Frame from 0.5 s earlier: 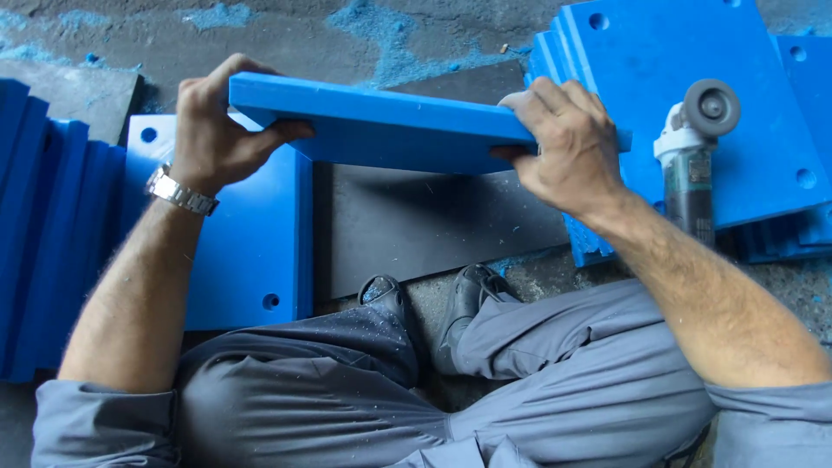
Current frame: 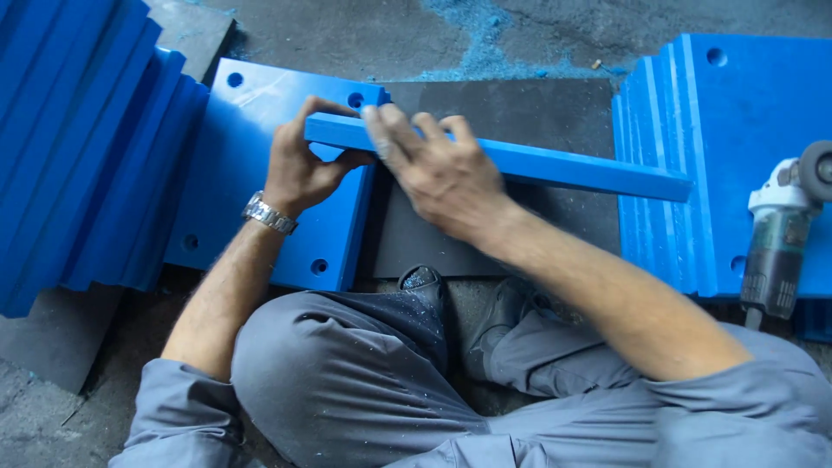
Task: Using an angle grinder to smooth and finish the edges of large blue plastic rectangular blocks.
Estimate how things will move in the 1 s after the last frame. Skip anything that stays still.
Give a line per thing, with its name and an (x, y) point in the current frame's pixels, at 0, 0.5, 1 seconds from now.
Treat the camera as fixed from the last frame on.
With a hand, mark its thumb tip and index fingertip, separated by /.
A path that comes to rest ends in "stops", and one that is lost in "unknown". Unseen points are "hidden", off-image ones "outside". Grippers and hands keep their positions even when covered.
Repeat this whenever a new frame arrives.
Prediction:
blue plastic block: (498, 159) (486, 166) (449, 212)
left hand: (371, 155)/(347, 113) (368, 167)/(340, 121) (322, 223)/(307, 205)
right hand: (407, 154)/(381, 108) (631, 158)/(624, 149) (567, 204)/(551, 209)

